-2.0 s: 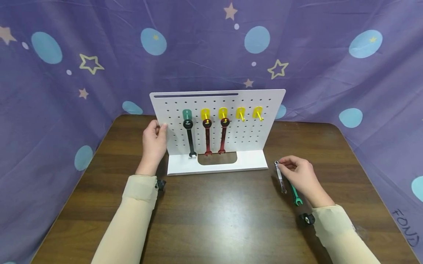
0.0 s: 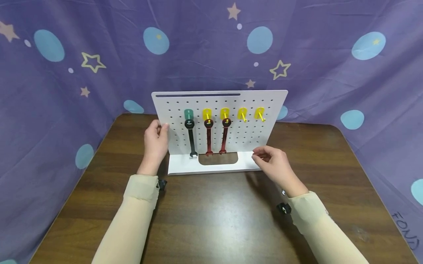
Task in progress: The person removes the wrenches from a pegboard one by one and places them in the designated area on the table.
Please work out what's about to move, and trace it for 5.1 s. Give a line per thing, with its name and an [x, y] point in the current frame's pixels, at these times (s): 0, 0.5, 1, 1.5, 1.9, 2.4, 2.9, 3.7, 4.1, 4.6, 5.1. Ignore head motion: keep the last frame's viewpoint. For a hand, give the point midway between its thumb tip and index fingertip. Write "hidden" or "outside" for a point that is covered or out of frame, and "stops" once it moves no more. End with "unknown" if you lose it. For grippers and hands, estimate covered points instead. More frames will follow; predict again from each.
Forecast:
red combination wrench: [225, 136] [225, 136] [225, 136] [225, 136] [225, 136] [225, 136] [224, 137] [227, 143] [228, 145] stops
right hand: [249, 155] [241, 151] [234, 148] [228, 144] [224, 141] [220, 138] [219, 137] [222, 140] stops

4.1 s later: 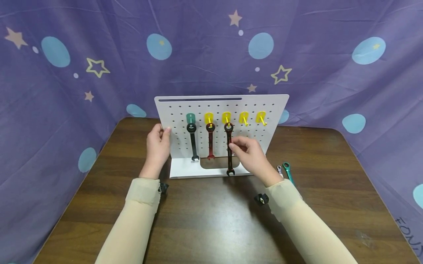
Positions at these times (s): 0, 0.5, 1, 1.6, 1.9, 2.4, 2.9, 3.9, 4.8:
red combination wrench: [229, 148] [230, 149] [230, 150] [231, 150] [232, 150] [237, 152] [241, 154] [251, 156] [264, 160]
right hand: [224, 145] [225, 146] [224, 147] [225, 146] [226, 146] [231, 148] [236, 149] [245, 152] [258, 156]

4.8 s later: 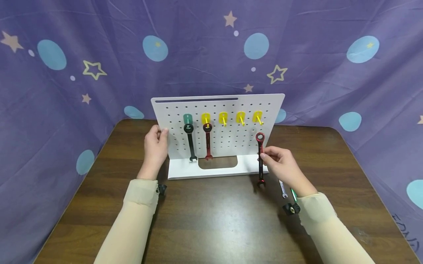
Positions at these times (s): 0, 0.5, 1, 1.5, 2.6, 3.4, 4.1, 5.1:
red combination wrench: [261, 159] [270, 160] [279, 164] [287, 168] [301, 178] [303, 183] stops
right hand: [256, 156] [264, 155] [274, 159] [281, 162] [295, 173] [295, 177] [295, 180] [298, 180]

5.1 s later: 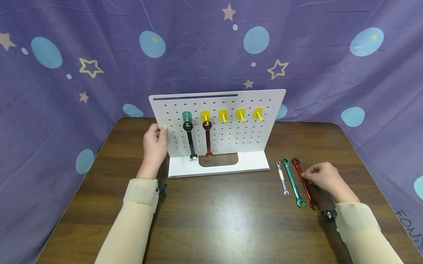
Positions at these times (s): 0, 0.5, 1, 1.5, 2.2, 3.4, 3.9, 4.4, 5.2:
right hand: [300, 177] [298, 169] [289, 161] [280, 158] [269, 157] [241, 154] [228, 149] [220, 148] [212, 145]

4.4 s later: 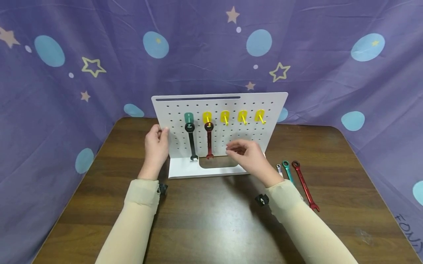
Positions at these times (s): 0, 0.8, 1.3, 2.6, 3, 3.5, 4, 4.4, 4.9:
red combination wrench: [210, 141] [210, 141] [210, 141] [211, 145] [212, 148] [213, 150] [214, 152] stops
right hand: [222, 149] [214, 147] [209, 144] [205, 147] [206, 149] [208, 151] stops

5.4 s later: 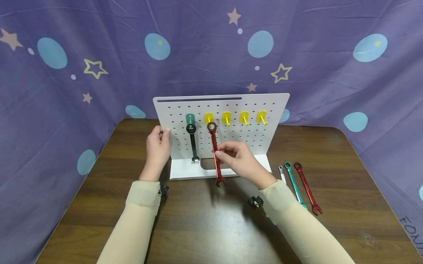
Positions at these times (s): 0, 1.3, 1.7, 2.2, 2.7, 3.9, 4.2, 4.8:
red combination wrench: [216, 153] [222, 155] [227, 156] [234, 160] [242, 161] [265, 166] [270, 167] [281, 168]
right hand: [210, 153] [216, 156] [221, 157] [228, 160] [237, 161] [258, 165] [264, 165] [275, 166]

